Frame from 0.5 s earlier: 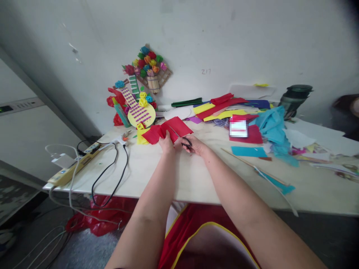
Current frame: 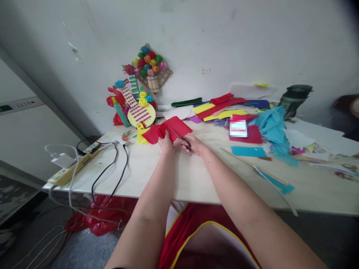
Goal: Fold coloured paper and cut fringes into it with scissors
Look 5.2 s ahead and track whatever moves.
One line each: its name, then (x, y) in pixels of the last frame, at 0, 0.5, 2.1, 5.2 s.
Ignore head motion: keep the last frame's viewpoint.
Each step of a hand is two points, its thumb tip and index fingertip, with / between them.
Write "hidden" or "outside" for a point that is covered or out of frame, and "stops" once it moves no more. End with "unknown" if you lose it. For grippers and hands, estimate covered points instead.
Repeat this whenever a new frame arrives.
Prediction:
left hand: (166, 130)/(167, 132) (168, 130)/(168, 131) (171, 129)/(171, 130) (176, 128)/(175, 131)

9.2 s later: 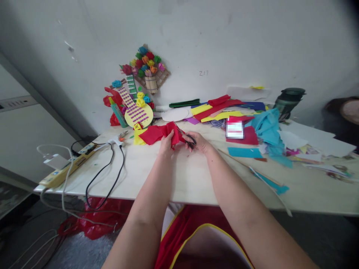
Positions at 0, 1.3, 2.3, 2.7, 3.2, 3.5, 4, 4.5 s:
right hand: (182, 136)/(184, 139) (180, 133)/(180, 139) (180, 132)/(180, 138) (180, 133)/(181, 138) (181, 131)/(182, 137) (178, 135)/(183, 139) (183, 132)/(184, 138) (185, 130)/(185, 135)

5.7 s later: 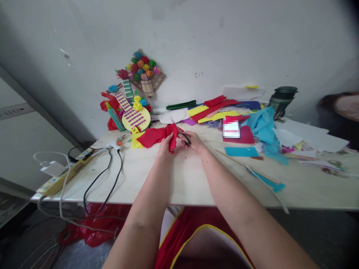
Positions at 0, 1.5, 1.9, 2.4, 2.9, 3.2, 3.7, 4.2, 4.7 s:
black-handled scissors: (182, 136) (193, 132) (190, 139) hidden hidden hidden hidden (191, 145) (191, 145)
red crepe paper sheet: hidden (164, 134) (167, 134) (172, 135) (174, 135) (175, 135) (174, 134) stops
right hand: (178, 135)/(181, 137) (188, 127)/(189, 130) (191, 142)/(194, 140) (176, 135)/(181, 141) (180, 134)/(182, 139) (183, 133)/(184, 137) (185, 132)/(186, 136) (189, 130)/(189, 133) (188, 130)/(188, 133)

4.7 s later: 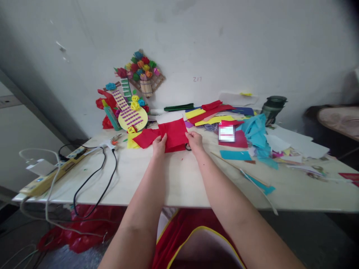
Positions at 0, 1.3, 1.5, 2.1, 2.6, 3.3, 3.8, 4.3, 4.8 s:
red crepe paper sheet: (173, 134) (179, 136) (180, 136) (186, 130) (189, 130) (189, 130) (190, 130) (190, 128) (188, 127)
small red crepe paper piece: (176, 146) (176, 146) (176, 146) (176, 146) (176, 146) (181, 144) (180, 145) (177, 138) (171, 139)
red crepe paper piece: hidden hidden hidden (174, 139) (159, 129) (151, 136) stops
left hand: (168, 133)/(166, 138) (173, 135)/(172, 135) (172, 134)/(173, 135) (179, 141)/(177, 141) (154, 135)/(153, 134) (181, 150)/(180, 145) (178, 150)/(179, 149) (172, 139)/(170, 140) (163, 133)/(164, 134)
right hand: (185, 133)/(185, 135) (187, 132)/(188, 132) (190, 130)/(190, 134) (198, 130)/(198, 133) (200, 131)/(200, 134) (200, 131)/(198, 133) (200, 131)/(199, 132) (200, 131)/(199, 131) (196, 131)/(196, 130)

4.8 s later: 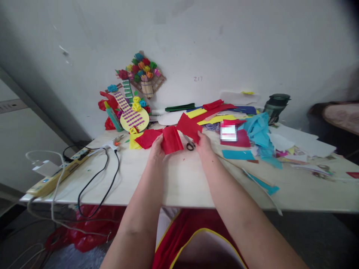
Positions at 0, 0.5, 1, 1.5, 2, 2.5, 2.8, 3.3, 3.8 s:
red crepe paper sheet: (190, 127) (181, 133) (181, 146) (179, 141) (179, 141) (181, 142) (180, 142) (179, 141) (179, 138)
small red crepe paper piece: (172, 140) (171, 146) (174, 145) (173, 143) (175, 142) (179, 143) (178, 143) (177, 142) (177, 139)
left hand: (164, 134)/(165, 134) (166, 135)/(169, 132) (167, 135)/(171, 133) (166, 133)/(170, 134) (171, 139)/(167, 128) (184, 147)/(184, 143) (175, 143)/(174, 143) (174, 138)/(174, 138) (172, 136)/(164, 126)
right hand: (198, 131)/(198, 130) (190, 132)/(189, 131) (181, 140)/(180, 138) (187, 138)/(189, 137) (188, 137)/(188, 138) (186, 138)/(187, 139) (185, 136)/(188, 138) (186, 136)/(190, 138) (187, 133)/(191, 136)

